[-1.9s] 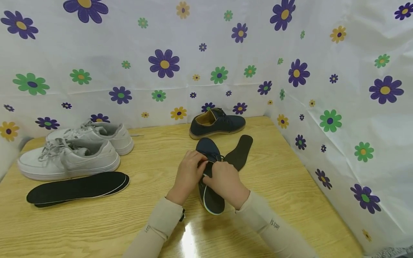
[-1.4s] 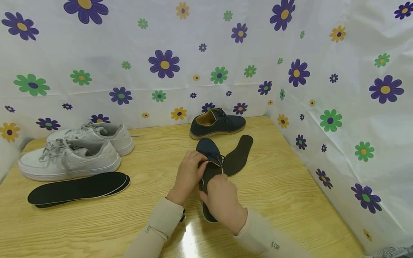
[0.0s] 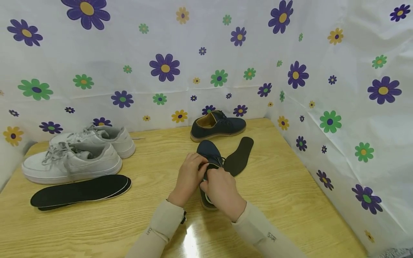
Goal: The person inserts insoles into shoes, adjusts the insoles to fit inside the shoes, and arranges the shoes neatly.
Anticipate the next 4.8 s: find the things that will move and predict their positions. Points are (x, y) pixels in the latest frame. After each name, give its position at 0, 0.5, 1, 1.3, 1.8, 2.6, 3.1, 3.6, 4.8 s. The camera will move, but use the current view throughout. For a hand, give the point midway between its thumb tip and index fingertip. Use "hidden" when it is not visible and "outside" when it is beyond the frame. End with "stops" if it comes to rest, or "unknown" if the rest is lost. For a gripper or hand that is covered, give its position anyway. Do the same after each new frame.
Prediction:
navy lace-up shoe: (211, 159) (211, 159) (211, 159) (211, 159) (211, 159) (211, 160) (211, 160) (211, 160) (212, 168)
black insole: (210, 172) (211, 172) (211, 177) (209, 176) (209, 176) (212, 174) (211, 175) (211, 172) (212, 181)
right hand: (201, 181) (199, 180) (200, 189) (204, 183) (202, 175) (207, 184) (204, 187) (204, 180) (213, 174)

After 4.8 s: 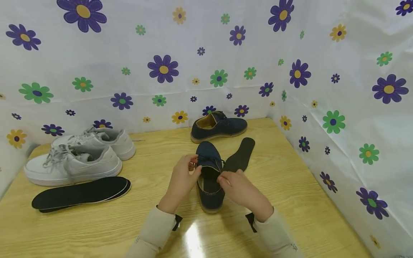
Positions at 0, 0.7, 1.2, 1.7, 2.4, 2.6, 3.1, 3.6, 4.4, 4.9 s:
navy lace-up shoe: (210, 171) (213, 171) (222, 171) stops
black insole: (210, 183) (215, 182) (225, 182) stops
left hand: (194, 159) (198, 171) (206, 171) (209, 170) (201, 167) (196, 161) (191, 138) (193, 125) (197, 133) (194, 137)
right hand: (212, 176) (246, 149) (255, 148) (250, 148) (243, 150) stops

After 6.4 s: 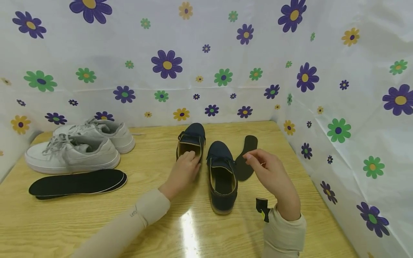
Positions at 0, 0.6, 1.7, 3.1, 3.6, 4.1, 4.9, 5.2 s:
navy lace-up shoe: (192, 143) (190, 153) (191, 166) (185, 166) (166, 180) stops
black insole: (245, 159) (245, 159) (245, 159) (245, 159) (245, 156) (245, 156) (242, 145) (238, 132)
left hand: (193, 159) (196, 168) (200, 183) (194, 176) (180, 158) (176, 155) stops
right hand: (236, 155) (235, 156) (235, 155) (242, 166) (238, 166) (239, 164) (246, 144) (244, 136)

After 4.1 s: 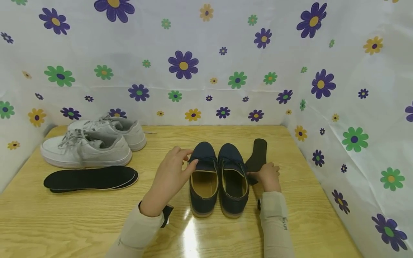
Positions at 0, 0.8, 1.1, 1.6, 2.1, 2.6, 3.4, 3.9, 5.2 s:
black insole: (257, 159) (256, 149) (255, 136) (227, 139) (212, 152) (211, 154) (195, 140) (182, 139) (215, 153)
left hand: (190, 156) (190, 155) (192, 155) (195, 150) (192, 148) (192, 151) (185, 148) (182, 143) (178, 144)
right hand: (249, 167) (258, 148) (258, 140) (241, 142) (223, 149) (219, 152) (222, 142) (203, 154) (225, 157)

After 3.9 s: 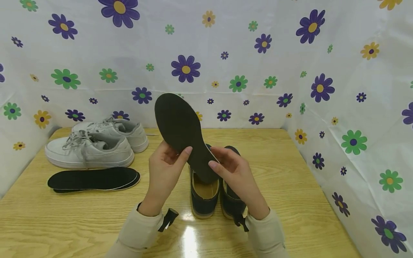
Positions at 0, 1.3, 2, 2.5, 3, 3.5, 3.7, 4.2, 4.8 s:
navy lace-up shoe: (205, 188) (205, 188) (205, 188) (205, 188) (205, 188) (205, 188) (205, 188) (204, 177) (205, 168)
black insole: (186, 138) (217, 153) (215, 169) (214, 164) (215, 163) (213, 160) (226, 151) (230, 184) (227, 207)
left hand: (184, 143) (181, 145) (189, 156) (190, 157) (196, 158) (193, 154) (185, 145) (197, 166) (196, 168)
right hand: (204, 155) (226, 158) (223, 168) (223, 156) (206, 161) (208, 159) (218, 156) (221, 176) (219, 198)

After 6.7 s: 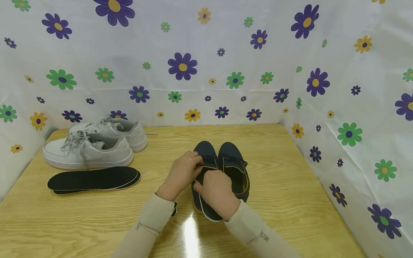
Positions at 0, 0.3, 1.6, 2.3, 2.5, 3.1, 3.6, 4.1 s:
black insole: (205, 196) (206, 182) (203, 178) (205, 181) (205, 181) (203, 177) stops
right hand: (196, 184) (197, 189) (195, 182) (198, 193) (198, 190) (196, 180) stops

